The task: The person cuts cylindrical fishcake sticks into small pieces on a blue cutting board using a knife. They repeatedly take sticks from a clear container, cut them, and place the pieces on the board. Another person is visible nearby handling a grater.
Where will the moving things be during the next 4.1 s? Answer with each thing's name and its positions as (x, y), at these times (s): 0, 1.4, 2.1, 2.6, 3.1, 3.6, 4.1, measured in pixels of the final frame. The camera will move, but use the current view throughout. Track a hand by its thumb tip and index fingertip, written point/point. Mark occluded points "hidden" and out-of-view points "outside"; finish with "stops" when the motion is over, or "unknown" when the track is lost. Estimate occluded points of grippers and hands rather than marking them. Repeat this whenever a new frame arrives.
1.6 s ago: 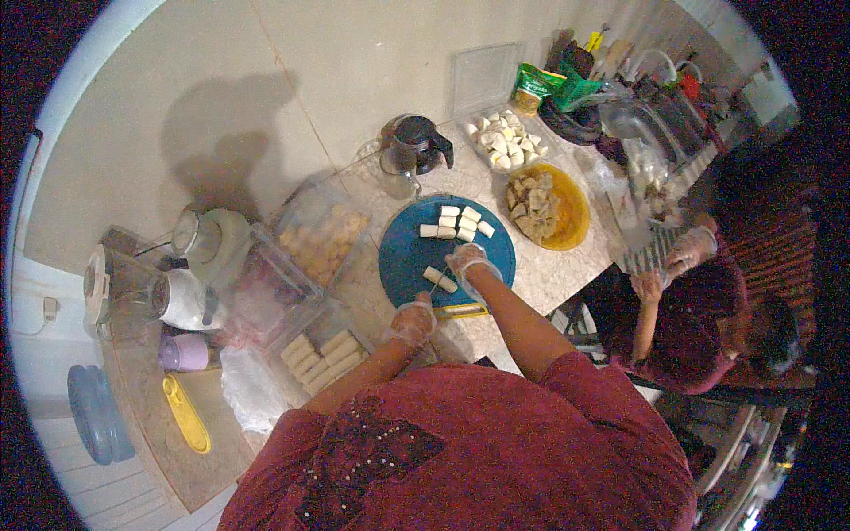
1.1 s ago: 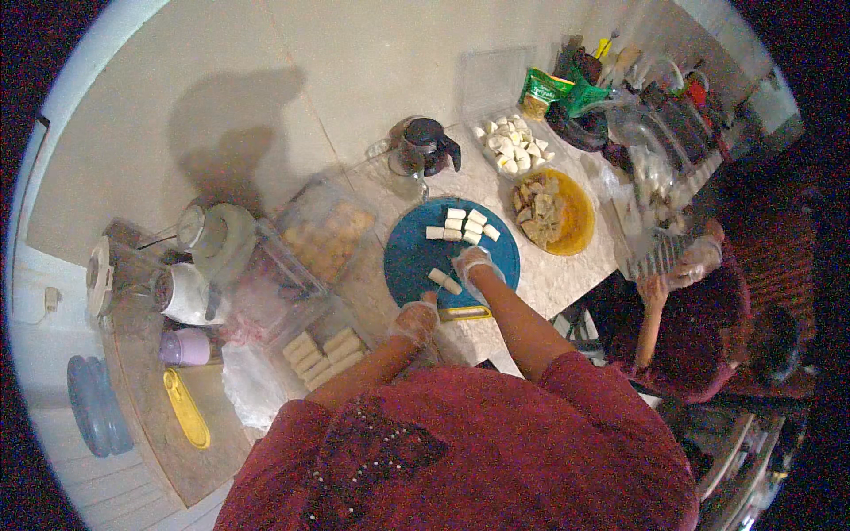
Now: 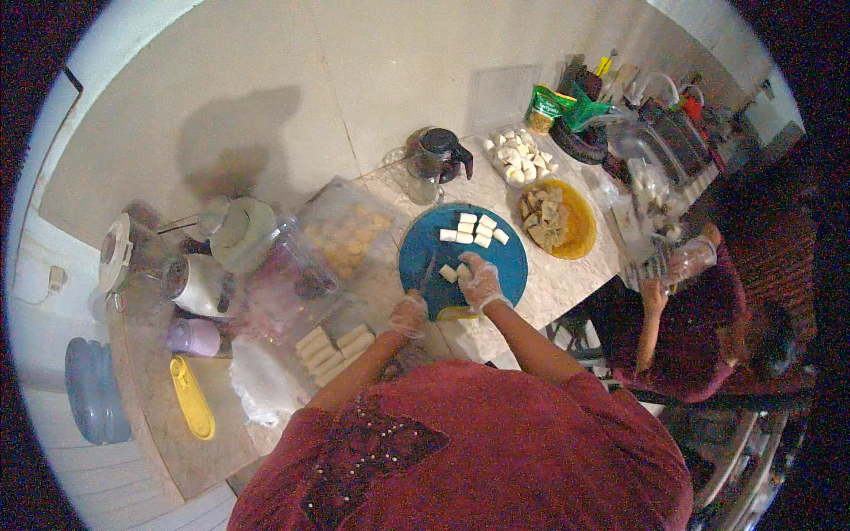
small kitchen knife: (428, 271) (427, 288) (379, 245) (371, 266) (353, 299) (353, 293) (359, 293)
clear hinged container of fishcake sticks: (333, 352) (333, 352) (333, 352) (333, 352) (355, 372) stops
pale fishcake stick 1: (456, 272) (448, 225) hidden hidden hidden hidden hidden
left hand: (421, 309)/(414, 303) (426, 314)/(420, 310) (380, 271)/(373, 266) (358, 299)/(353, 292) (348, 326)/(344, 319) stops
right hand: (454, 272)/(459, 255) (445, 233)/(449, 218) (419, 284)/(414, 267) (370, 341)/(366, 321) (373, 342)/(366, 321) (367, 330)/(362, 312) (373, 332)/(368, 317)

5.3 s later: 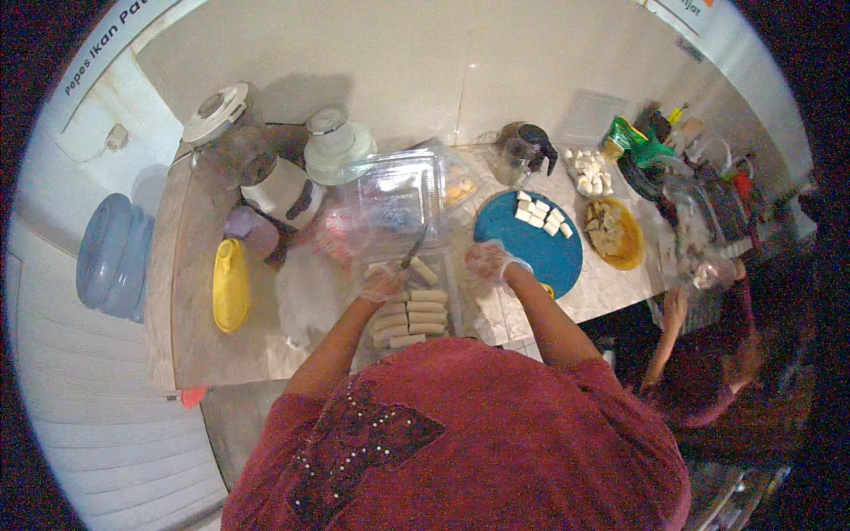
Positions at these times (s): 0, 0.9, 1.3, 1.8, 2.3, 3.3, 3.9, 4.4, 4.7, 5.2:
small kitchen knife: (414, 248) (394, 245) (391, 251) (404, 261) stops
pale fishcake stick 2: (424, 271) (461, 246) (498, 253) (507, 261) stops
pale fishcake stick 3: hidden hidden hidden hidden hidden hidden hidden hidden (422, 287) (446, 251)
left hand: (404, 282)/(404, 275) (390, 282)/(393, 268) (391, 277)/(385, 267) (399, 280)/(391, 273) (397, 279)/(392, 275) (395, 291)/(390, 281) (404, 283)/(391, 273) stops
right hand: (462, 262)/(459, 256) (462, 251)/(469, 245) (489, 258)/(489, 248) (422, 293)/(418, 287) (424, 294)/(419, 283) (419, 320)/(409, 304) (429, 314)/(423, 303) (426, 307)/(420, 295) (418, 301)/(411, 284) (443, 265)/(443, 247)

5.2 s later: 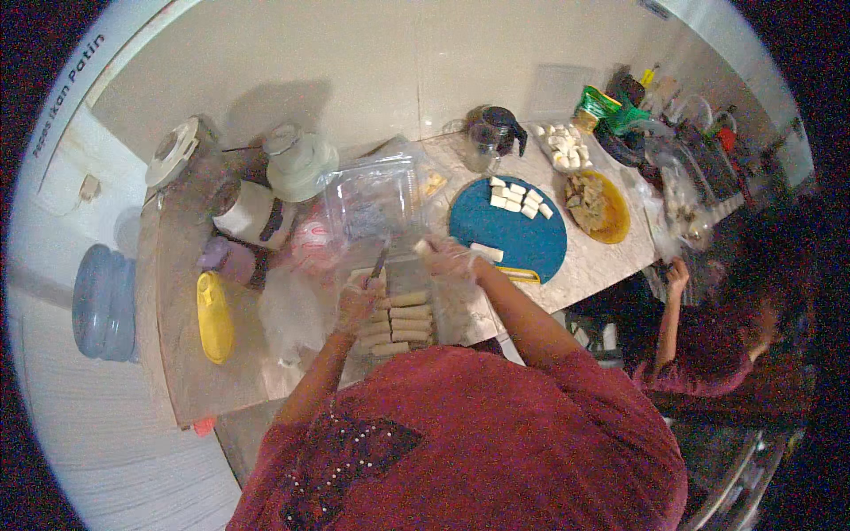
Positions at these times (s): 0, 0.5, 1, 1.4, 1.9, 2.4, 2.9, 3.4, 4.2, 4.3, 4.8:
small kitchen knife: (380, 262) (451, 264) (455, 250) (477, 251) (473, 257) (474, 258) (478, 243) (476, 234) (480, 187) (470, 172) (482, 248)
clear hinged container of fishcake sticks: (393, 313) (379, 303) stops
pale fishcake stick 3: (425, 250) (515, 245) hidden hidden hidden hidden hidden hidden hidden hidden (526, 241)
left hand: (379, 285)/(377, 280) (431, 289)/(430, 279) (444, 275)/(444, 269) (456, 278)/(455, 266) (456, 286)/(451, 281) (460, 281)/(454, 276) (460, 269)/(454, 269) (468, 259)/(461, 260) (499, 207)/(498, 213) (486, 206)/(486, 205) (466, 267)/(457, 269)
right hand: (423, 264)/(421, 245) (513, 245)/(520, 234) (488, 255)/(491, 252) (486, 250)/(488, 255) (480, 246)/(486, 256) (489, 248)/(490, 247) (492, 254)/(495, 259) (507, 222)/(501, 220) (532, 206)/(492, 202) (538, 205)/(511, 210) (498, 233)/(501, 230)

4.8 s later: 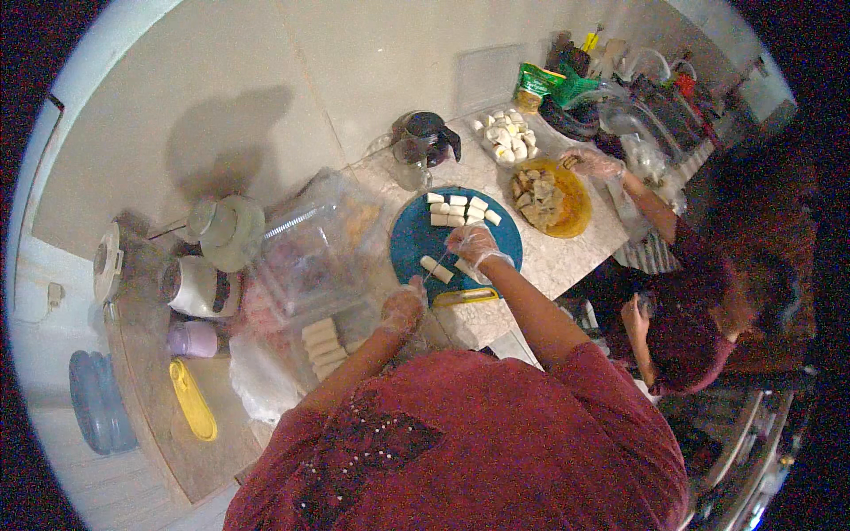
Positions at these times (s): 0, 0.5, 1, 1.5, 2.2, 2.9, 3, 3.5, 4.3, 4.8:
small kitchen knife: (436, 264) (434, 272) (434, 274) (435, 275) (437, 276) (408, 246) (407, 246) (415, 253) (433, 269) (439, 265)
pale fishcake stick 2: (436, 269) (436, 269) (436, 269) (436, 269) (436, 269) (429, 259) (428, 255) (480, 228) (491, 246) (491, 246)
pale fishcake stick 3: (466, 268) (466, 268) (466, 268) (466, 268) (466, 268) (466, 268) (466, 268) (466, 268) (464, 265) (440, 263)
left hand: (422, 289)/(414, 290) (418, 297)/(414, 290) (416, 301)/(414, 294) (422, 297)/(417, 297) (421, 299)/(420, 296) (403, 278)/(400, 283) (404, 277)/(402, 282) (410, 282)/(403, 283) (415, 297)/(408, 292) (419, 295)/(413, 291)
right hand: (448, 248)/(451, 243) (446, 257)/(447, 253) (447, 257)/(449, 254) (444, 254)/(449, 249) (453, 253)/(455, 245) (426, 253)/(427, 237) (425, 255)/(422, 245) (486, 244)/(478, 232) (455, 267)/(470, 274) (432, 260)/(448, 277)

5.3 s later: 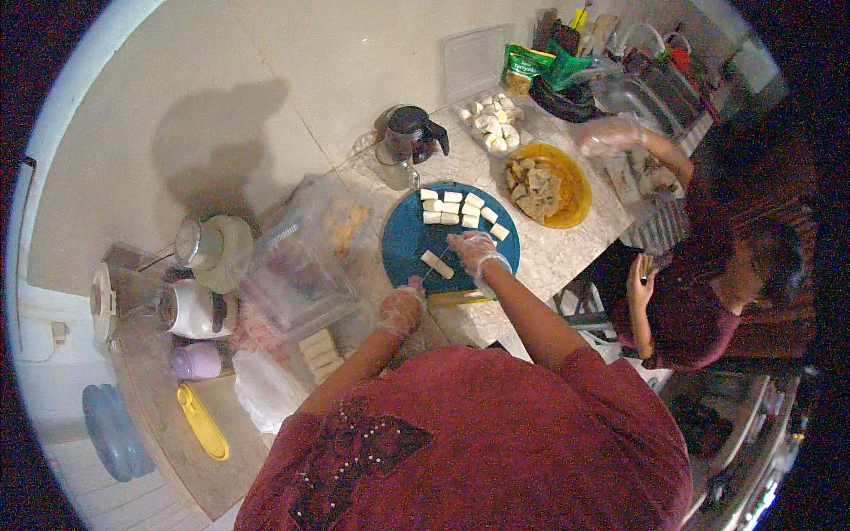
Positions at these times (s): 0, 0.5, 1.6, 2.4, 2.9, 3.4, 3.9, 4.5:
small kitchen knife: (434, 265) (434, 267) (434, 267) (397, 244) (395, 249) (405, 252) (407, 254) (415, 256)
pale fishcake stick 3: (437, 264) (437, 264) (437, 264) (416, 252) (442, 240) (484, 238) stops
left hand: (419, 291)/(413, 289) (419, 292)/(414, 290) (423, 287)/(418, 287) (405, 281)/(397, 273) (394, 287)/(391, 286) (404, 283)/(401, 290) (406, 283)/(399, 288) (413, 285)/(405, 285)
right hand: (446, 240)/(455, 246) (445, 246)/(456, 250) (445, 246)/(456, 248) (415, 259)/(412, 255) (441, 243)/(438, 236) (483, 240)/(497, 209) (485, 246)/(488, 216) (479, 235)/(489, 215)

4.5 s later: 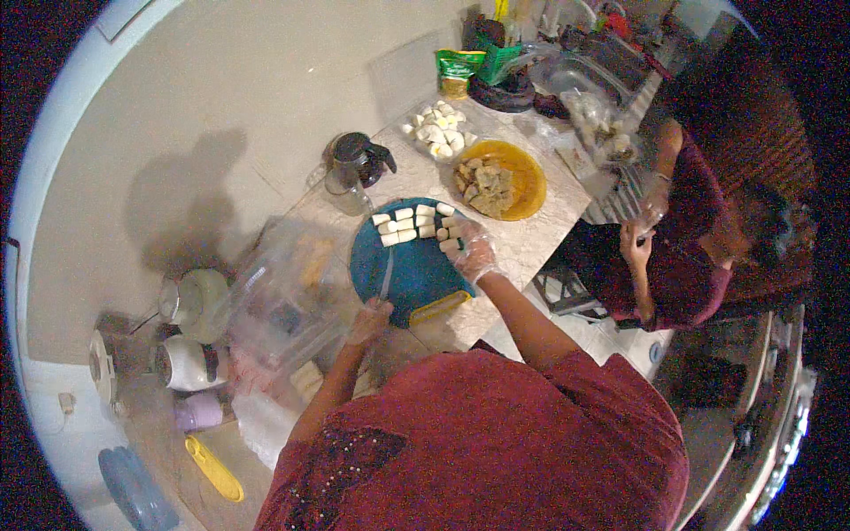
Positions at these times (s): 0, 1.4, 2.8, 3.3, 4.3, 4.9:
small kitchen knife: (386, 276) (364, 282) (450, 254) (457, 256) (458, 262) (455, 268)
left hand: (389, 304)/(383, 306) (347, 310)/(342, 313) (432, 279)/(426, 281) (436, 282)/(430, 282) (441, 284)/(434, 284) (443, 287)/(434, 283)
right hand: (440, 244)/(447, 221) (350, 355)/(346, 350) (465, 265)/(472, 262) (459, 260)/(467, 265) (459, 257)/(471, 269) (461, 256)/(474, 260)

